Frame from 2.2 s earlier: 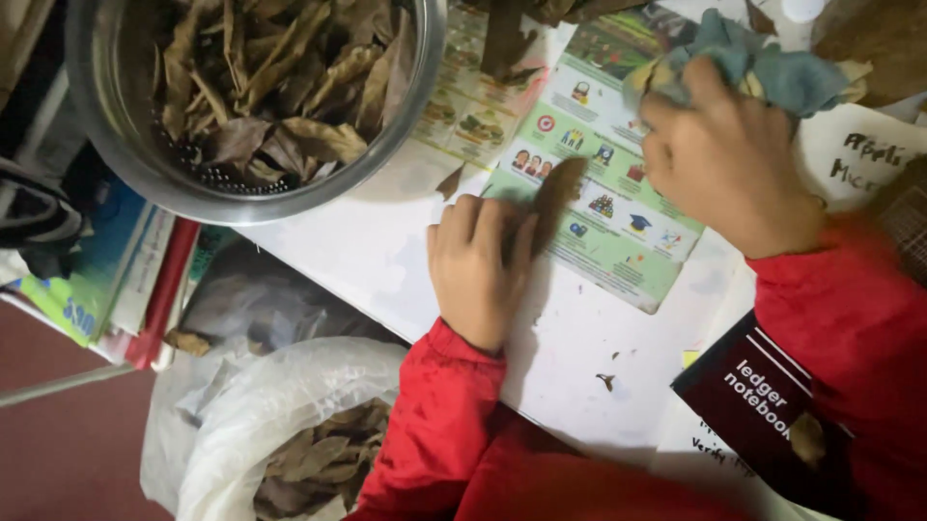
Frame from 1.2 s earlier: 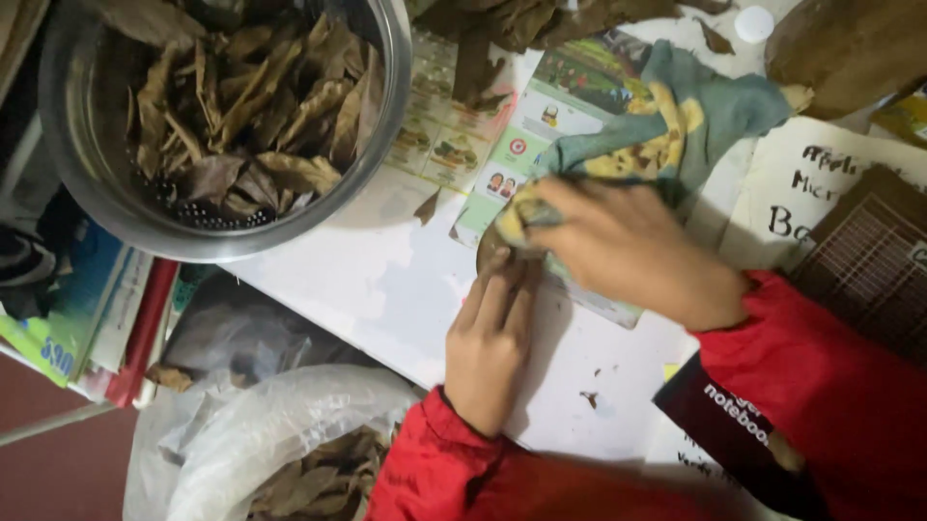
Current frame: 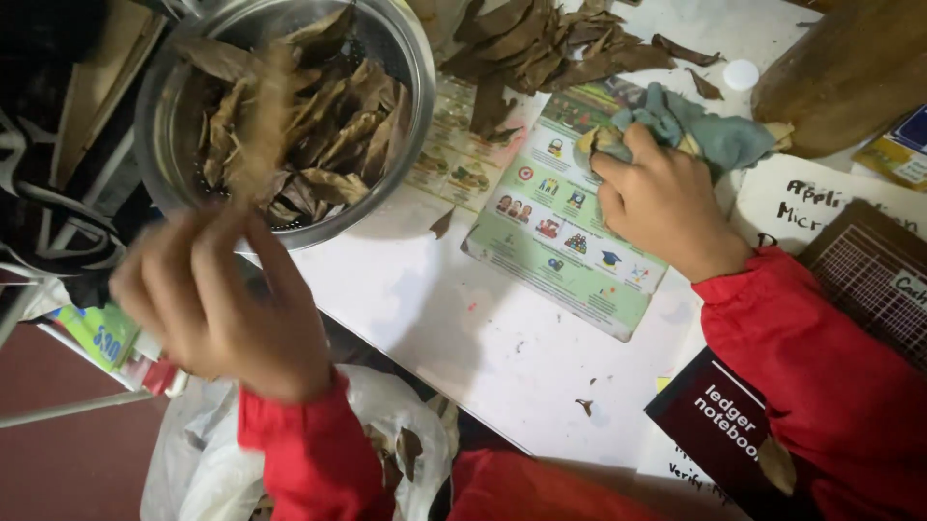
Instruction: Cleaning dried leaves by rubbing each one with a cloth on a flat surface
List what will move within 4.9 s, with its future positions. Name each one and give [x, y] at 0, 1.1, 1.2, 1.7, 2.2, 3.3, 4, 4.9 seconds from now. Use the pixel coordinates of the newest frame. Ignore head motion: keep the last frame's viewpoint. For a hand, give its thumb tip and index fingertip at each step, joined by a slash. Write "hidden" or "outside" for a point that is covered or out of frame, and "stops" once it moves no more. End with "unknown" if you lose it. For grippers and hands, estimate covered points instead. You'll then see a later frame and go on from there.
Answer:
blue-green and yellow cloth: [692, 130] [711, 127] [704, 126] [701, 132] [719, 127] [654, 167] [679, 143] [708, 132]
broad tan dried leaf: [264, 127] [249, 153] stops
oval brown dried leaf: hidden hidden hidden [494, 54] [584, 183] [559, 206] [564, 223] [579, 220]
left hand: [248, 197]/[244, 202] [480, 91]/[478, 45] [479, 97]/[471, 12] [495, 101]/[507, 81] [553, 211]/[569, 202] [543, 285]/[542, 265] [545, 289]/[545, 272] [566, 196]/[555, 200]
right hand: [623, 176]/[601, 167] [623, 176]/[608, 173] [622, 177]/[612, 176] [620, 175]/[609, 174] [630, 151]/[630, 147] [579, 251]/[570, 244] [621, 204]/[614, 203] [636, 185]/[645, 191]

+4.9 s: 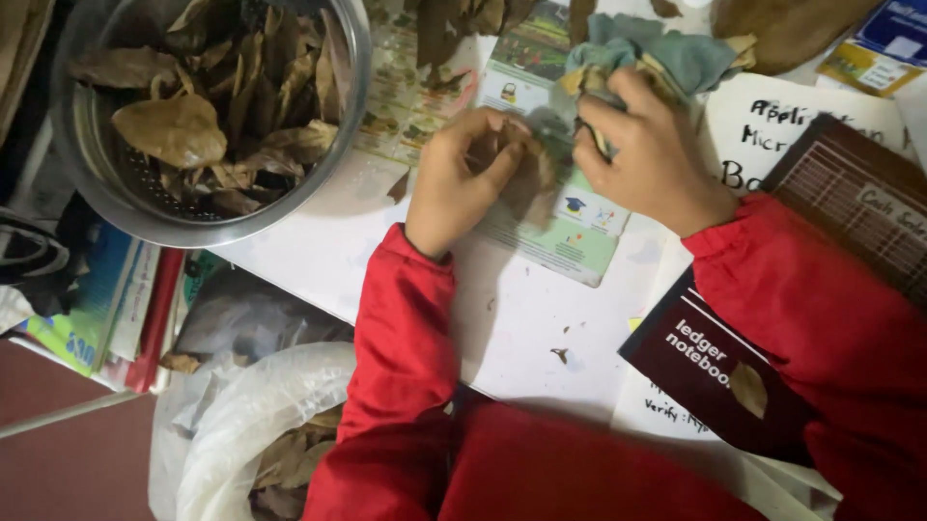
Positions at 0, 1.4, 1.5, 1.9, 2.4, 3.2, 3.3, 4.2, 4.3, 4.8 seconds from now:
blue-green and yellow cloth: [655, 61] [602, 114] [605, 112] [597, 114] [607, 96] [593, 133] [600, 125] [629, 87] [607, 101] [636, 87]
oval brown dried leaf: [530, 171] [504, 183] [507, 193] [503, 186] [516, 196] [511, 180] [508, 186] [515, 198] [511, 183] [514, 190]
left hand: [514, 146]/[504, 152] [505, 271]/[504, 247] [502, 269]/[502, 247] [505, 267]/[500, 253] [503, 292]/[492, 256] [503, 291]/[481, 255] [499, 294]/[484, 267] [493, 275]/[489, 265] [496, 272]/[486, 269] [497, 229]/[501, 234]
right hand: [587, 128]/[596, 133] [535, 204]/[516, 201] [545, 206]/[527, 204] [530, 224]/[511, 220] [555, 180]/[545, 179] [532, 249]/[513, 242] [528, 222]/[507, 207] [556, 153]/[534, 138] [540, 212]/[533, 200] [544, 161]/[535, 152]

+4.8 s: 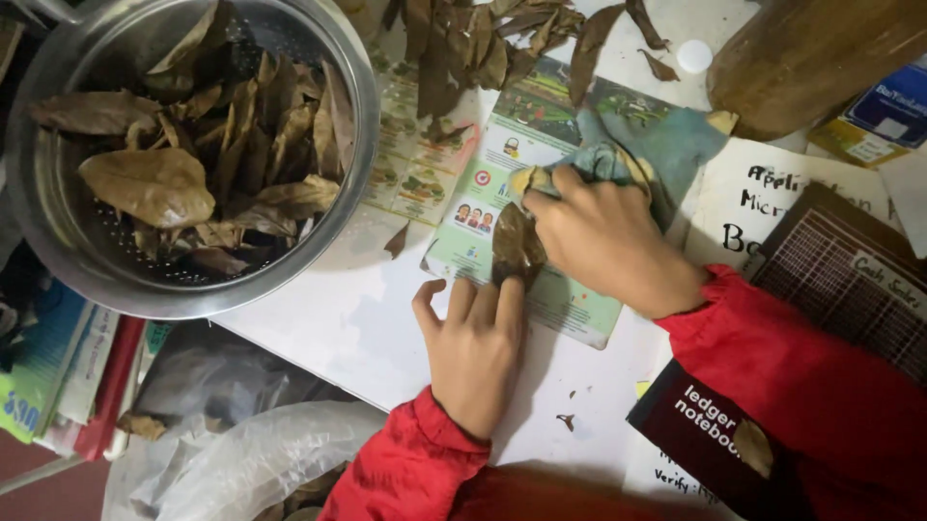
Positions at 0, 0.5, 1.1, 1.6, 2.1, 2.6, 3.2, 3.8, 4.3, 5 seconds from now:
blue-green and yellow cloth: [645, 152] [651, 151] [661, 156] [656, 155] [654, 169] [621, 174] [632, 173] [632, 169] [627, 175] [629, 197]
oval brown dried leaf: [516, 243] [435, 350] [288, 117] stops
small reddish-brown dried leaf: hidden hidden hidden outside [512, 229] [499, 216] [513, 222] [500, 275] [509, 264] [526, 236]
left hand: [506, 294]/[511, 299] [431, 320]/[427, 350] [447, 105]/[465, 81] [461, 6]/outside [487, 259]/[484, 277] [484, 307]/[478, 307] [487, 301]/[478, 305] [486, 296]/[481, 298] [484, 294]/[477, 301] [488, 296]/[475, 307]
right hand: [550, 218]/[541, 208] [551, 210]/[544, 196] [550, 220]/[540, 196] [547, 214]/[545, 199] [565, 195]/[558, 176] [512, 276]/[508, 270] [535, 270]/[540, 269] [543, 279]/[543, 281] [563, 277]/[567, 276] [557, 297]/[543, 290]

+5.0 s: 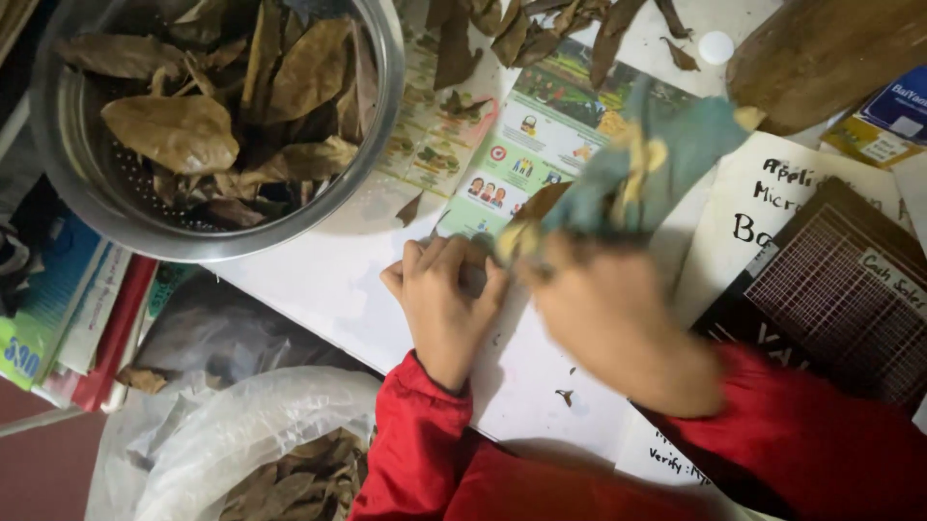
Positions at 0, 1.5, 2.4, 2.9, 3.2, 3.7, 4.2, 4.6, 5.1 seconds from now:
blue-green and yellow cloth: [645, 171] [664, 134] [638, 145] [643, 159] [642, 151] [680, 142] [676, 136] [666, 135] [660, 138]
small reddish-brown dried leaf: [539, 205] [505, 222] [503, 194] [527, 184] [514, 176] [428, 219] [300, 89] stops
narrow curled brown dried leaf: hidden hidden hidden hidden hidden hidden hidden outside [484, 83]
left hand: [496, 264]/[482, 274] [486, 270]/[479, 274] [485, 270]/[473, 272] [491, 273]/[480, 272] [487, 275]/[478, 271] [386, 308]/[385, 319] [347, 136]/[303, 153] [496, 85]/[442, 11] [480, 98]/[491, 56]
right hand: [565, 269]/[551, 261] [552, 198]/[558, 199] [566, 243]/[545, 230] [523, 245]/[524, 251] [529, 230]/[521, 224] [578, 167]/[570, 165] [577, 171]/[565, 163] [582, 169]/[568, 168] [578, 164]/[573, 168]

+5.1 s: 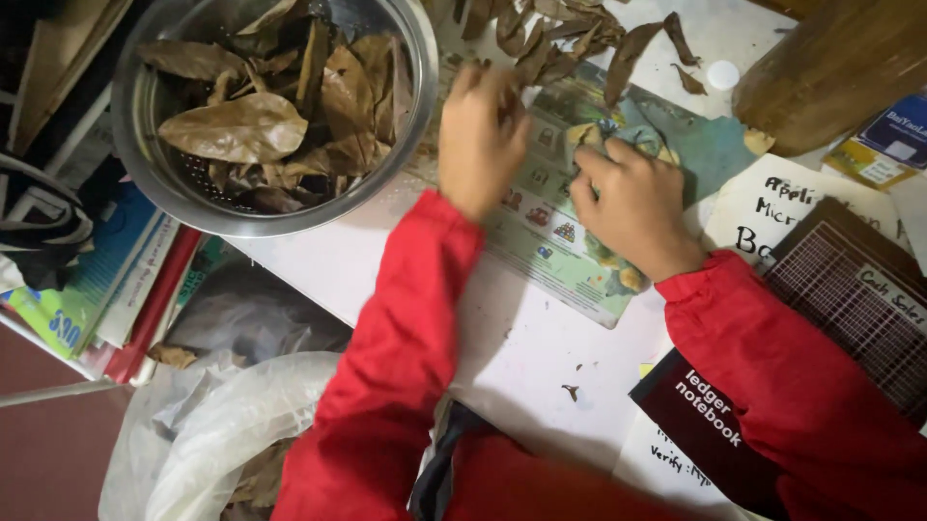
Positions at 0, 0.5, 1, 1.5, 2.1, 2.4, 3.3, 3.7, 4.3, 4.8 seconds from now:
blue-green and yellow cloth: [669, 152] [668, 161] [669, 157] [678, 154] [681, 143] [682, 141] [693, 143] stops
narrow curled brown dried leaf: [510, 98] [566, 136] [551, 179] [545, 189] [568, 222] [569, 222] [544, 212] [548, 204] [542, 204] [539, 204]
left hand: [506, 112]/[517, 75] [556, 175]/[561, 170] [555, 184]/[543, 174] [537, 177]/[525, 144] [550, 227]/[537, 211] [549, 225]/[551, 207] [537, 220]/[534, 196] [535, 209]/[531, 191] [529, 218]/[527, 196] [524, 223]/[505, 180]
right hand: [593, 174]/[588, 177] [565, 162]/[595, 180] [554, 190]/[594, 197] [561, 214]/[589, 193] [574, 222]/[630, 181] [576, 221]/[629, 182] [560, 228]/[622, 184] [559, 225]/[616, 177] [554, 225]/[622, 182] [562, 221]/[624, 180]

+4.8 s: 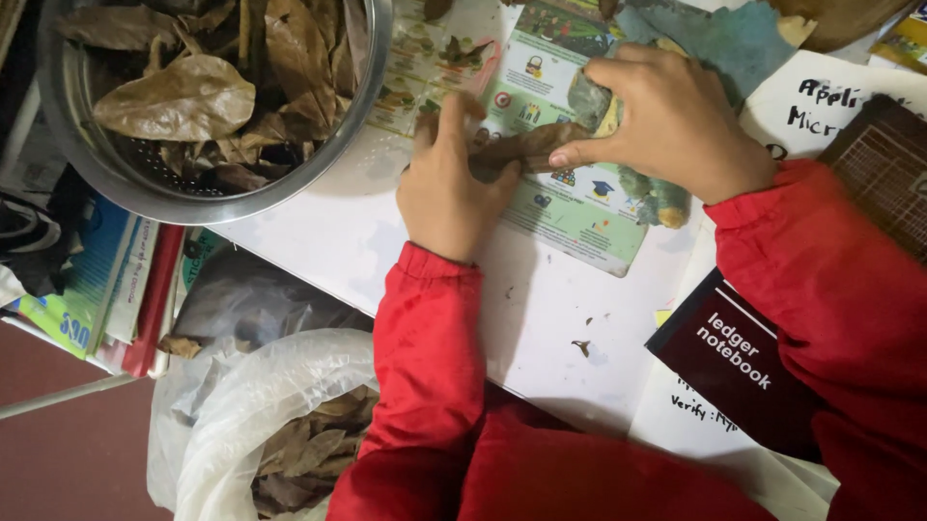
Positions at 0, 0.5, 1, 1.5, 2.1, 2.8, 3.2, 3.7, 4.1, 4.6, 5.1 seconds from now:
blue-green and yellow cloth: [702, 55] [685, 56] [661, 76] [662, 59] [682, 46] [666, 55] [674, 55] [668, 68] [672, 53] [692, 46] [703, 42]
narrow curled brown dried leaf: [527, 149] [534, 154] [508, 153] [520, 136] [528, 143] [512, 144] [518, 145] [506, 176] [521, 130] [545, 144] [546, 128]
left hand: [513, 172]/[486, 126] [506, 210]/[518, 180] [516, 229]/[510, 190] [505, 222]/[506, 192] [502, 221]/[507, 194] [498, 215]/[501, 198] [502, 216]/[510, 186] [501, 218]/[512, 191] [503, 219]/[513, 191] [511, 194]/[519, 164] [534, 173]/[560, 161]
right hand: [555, 165]/[622, 108] [572, 131]/[594, 97] [605, 172]/[595, 204] [611, 170]/[573, 170] [610, 107]/[591, 112] [587, 144]/[588, 128] [576, 149]/[556, 134] [555, 166]/[544, 154] [581, 139]/[581, 137] [615, 98]/[607, 89] [639, 76]/[652, 89]

